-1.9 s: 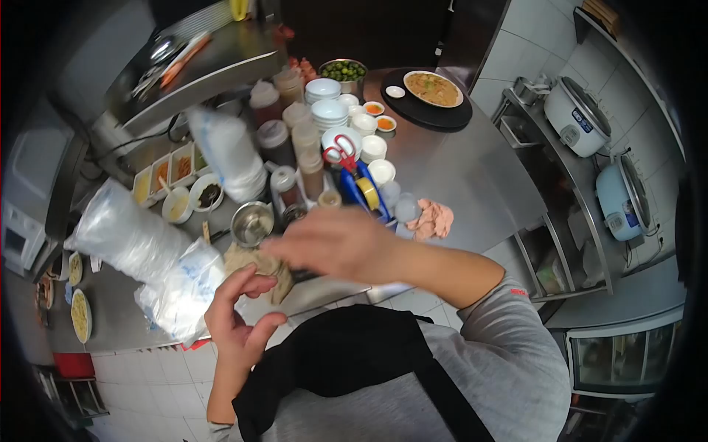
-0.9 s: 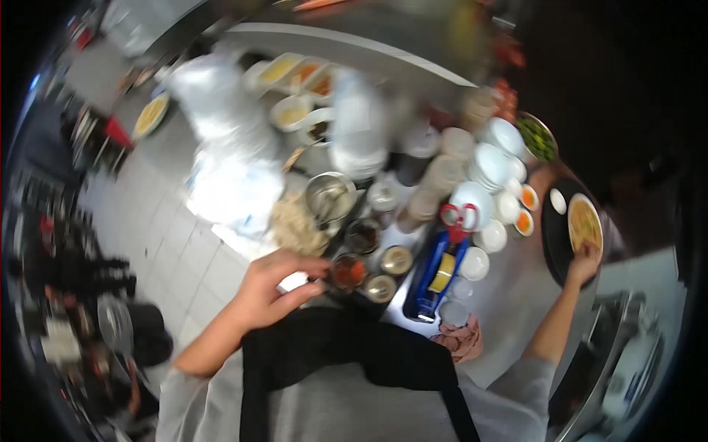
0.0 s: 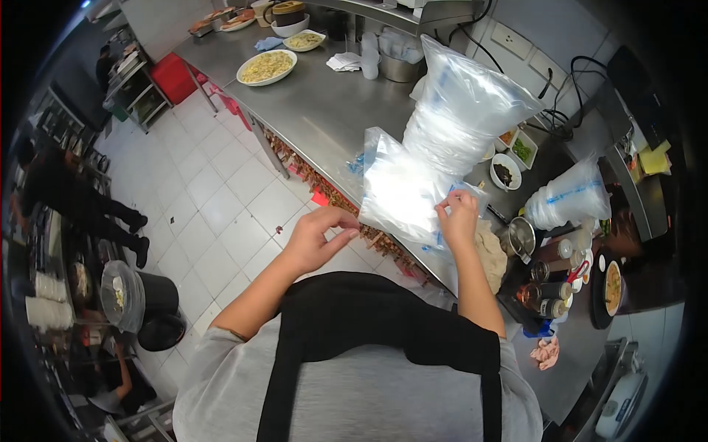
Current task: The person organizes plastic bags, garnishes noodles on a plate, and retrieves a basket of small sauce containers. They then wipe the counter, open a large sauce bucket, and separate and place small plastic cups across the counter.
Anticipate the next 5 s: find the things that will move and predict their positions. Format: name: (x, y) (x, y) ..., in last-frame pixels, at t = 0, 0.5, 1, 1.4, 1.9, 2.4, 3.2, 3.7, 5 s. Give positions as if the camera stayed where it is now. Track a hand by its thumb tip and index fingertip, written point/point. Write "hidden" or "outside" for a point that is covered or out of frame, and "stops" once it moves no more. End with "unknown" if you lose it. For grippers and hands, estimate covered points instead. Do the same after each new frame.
single clear plastic bag: (412, 193) (423, 212) (426, 191) (448, 189) (411, 186) (406, 162) (425, 144) (429, 158) (392, 188)
left hand: (355, 232)/(353, 226) (398, 186)/(396, 155) (452, 157)/(451, 149) (432, 117)/(447, 106) (359, 103)/(411, 118) (331, 138)/(363, 118) (376, 88)/(366, 77) (388, 99)/(387, 89) (383, 152)/(377, 154)
right hand: (441, 207)/(446, 204) (474, 217)/(473, 220) (488, 193)/(473, 192) (507, 214)/(514, 190) (466, 189)/(459, 175) (468, 164)/(466, 148) (494, 163)/(510, 160) (497, 162)/(505, 159) (558, 207)/(567, 198)

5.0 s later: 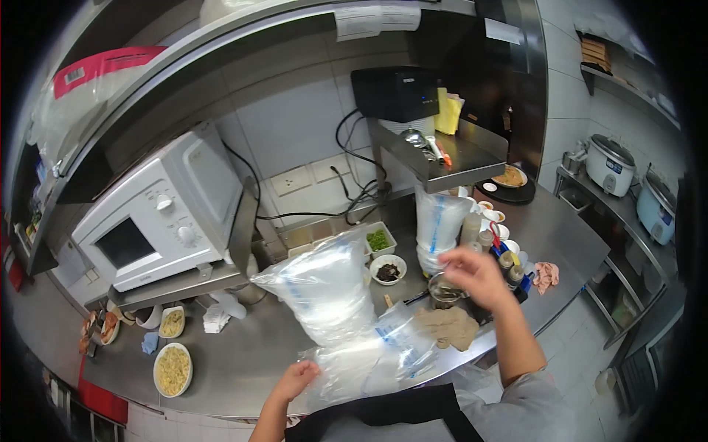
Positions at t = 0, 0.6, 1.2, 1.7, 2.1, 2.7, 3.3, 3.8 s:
single clear plastic bag: (348, 376) (370, 397) (377, 408) (402, 419) (407, 401) outside (392, 394) (409, 365)
wooden clothespin: hidden hidden (520, 189) (523, 182) (543, 234) (460, 351) (401, 289) (401, 289)
left hand: (318, 370)/(317, 375) (364, 376)/(362, 377) (370, 378)/(366, 380) (380, 389)/(376, 381) (380, 377)/(377, 379) outside (435, 403)/(429, 404) (371, 400)/(373, 393)
right hand: (446, 276)/(443, 262) (533, 186)/(532, 184) (524, 188)/(522, 181) (527, 177)/(526, 176) (559, 221)/(562, 216) (499, 343)/(496, 334) (430, 336)/(419, 311) (482, 294)/(478, 303)

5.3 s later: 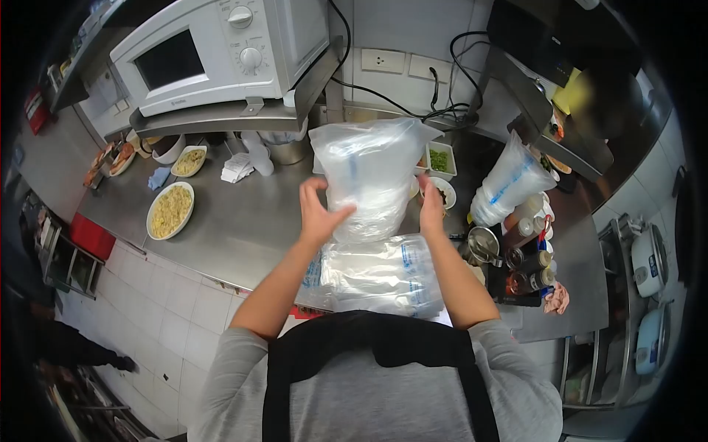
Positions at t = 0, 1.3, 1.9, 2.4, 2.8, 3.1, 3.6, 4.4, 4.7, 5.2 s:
large clear bag of stacked plastic containers: (368, 180) (350, 202) (325, 216) (427, 135) (468, 123) (478, 133) (487, 140) stops
left hand: (350, 207)/(322, 182) (331, 231)/(328, 223) (328, 223)/(347, 217) (428, 129)/(448, 131) (449, 125)/(462, 127) (453, 130)/(468, 137) (463, 141)/(458, 141) (471, 161)/(465, 132) (385, 184)/(383, 154) (339, 293)/(330, 264)
right hand: (428, 182)/(422, 175) (376, 213)/(394, 178) (352, 239)/(352, 217) (436, 152)/(436, 136) (465, 123)/(480, 116) (479, 120)/(498, 120) (493, 118)/(512, 106) (506, 169)/(524, 149) (509, 177)/(526, 153) unknown

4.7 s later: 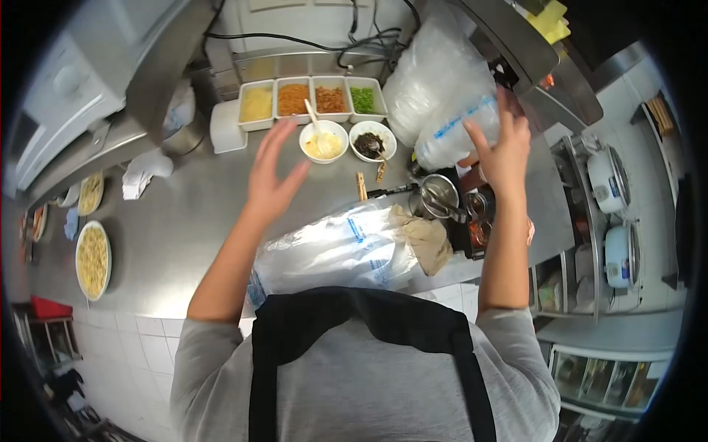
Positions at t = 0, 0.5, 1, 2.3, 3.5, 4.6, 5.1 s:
single clear plastic bag: (337, 252) (337, 252) (337, 252) (337, 252) (337, 252) (409, 221) hidden
bundle of folded plastic bags: (326, 259) (326, 259) (326, 259) (326, 259) (326, 259) (318, 252) (318, 233)
clear wrapper with blue print: (271, 282) (271, 282) (271, 282) (271, 282) (271, 282) (308, 287) (320, 301)
white paper order slip: hidden hidden (226, 181) (231, 54) hidden hidden hidden
left hand: (304, 165)/(292, 125) (288, 312)/(266, 289) (221, 306)/(204, 293) (212, 259)/(193, 248) (255, 280)/(234, 267) (306, 299)/(297, 275) (292, 287)/(287, 267)

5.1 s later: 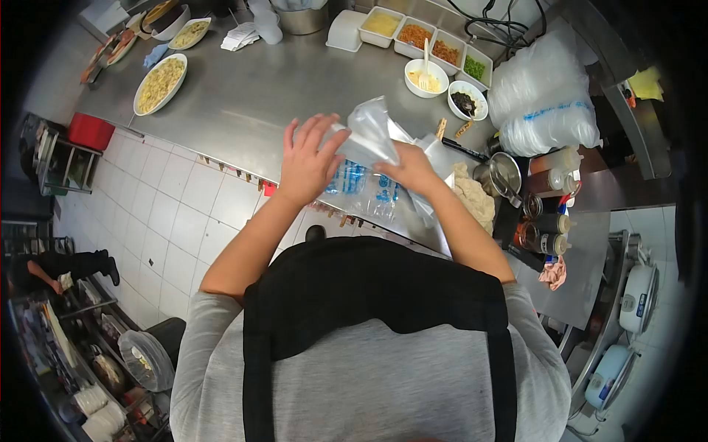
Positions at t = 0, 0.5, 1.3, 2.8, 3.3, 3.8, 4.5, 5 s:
bundle of folded plastic bags: (382, 149) (416, 110) (529, 177) (407, 172) (379, 170) (334, 159) (291, 116) (268, 116)
clear wrapper with blue print: (356, 186) (321, 165) (338, 168) (334, 95) (313, 88) (291, 96) (281, 112) (255, 118)
left hand: (338, 160)/(346, 134) (398, 158)/(381, 111) (306, 129)/(289, 113) (352, 142)/(369, 118) (337, 157)/(348, 130) (298, 151)/(303, 143) (282, 152)/(279, 142) (304, 106)/(313, 93)
right hand: (376, 169)/(377, 149) (427, 117)/(427, 110) (521, 185)/(526, 169) (398, 192)/(408, 177) (372, 152)/(373, 147) (333, 131)/(332, 142) (320, 125)/(329, 114) (319, 132)/(320, 111)

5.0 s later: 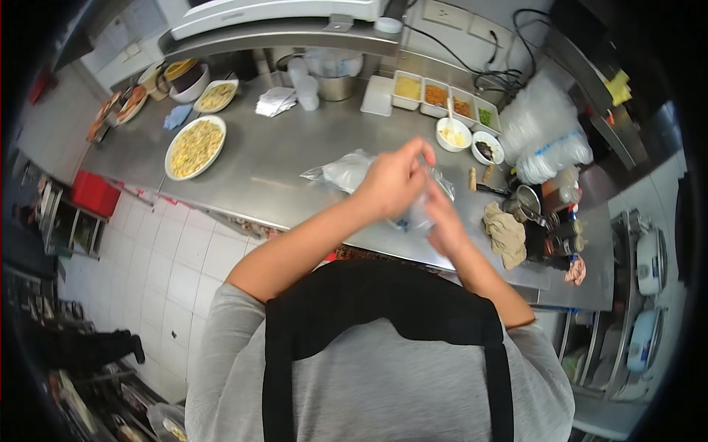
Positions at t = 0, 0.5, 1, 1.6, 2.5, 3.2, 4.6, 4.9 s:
bundle of folded plastic bags: (371, 182) (409, 260) (496, 332) (590, 405) (636, 363) hidden hidden hidden
clear wrapper with blue print: (371, 185) (409, 260) (496, 332) (590, 405) (636, 363) hidden hidden hidden
left hand: (421, 175)/(428, 164) (469, 239)/(477, 235) (552, 336)/(557, 335) (597, 401)/(600, 403) (636, 360)/(638, 360) (658, 300)/(657, 299) (614, 259)/(608, 256) (610, 252)/(601, 244)
right hand: (424, 195)/(411, 177) (423, 233)/(410, 224) (501, 310)/(501, 292) (586, 406)/(591, 404) (632, 368)/(641, 361) unknown

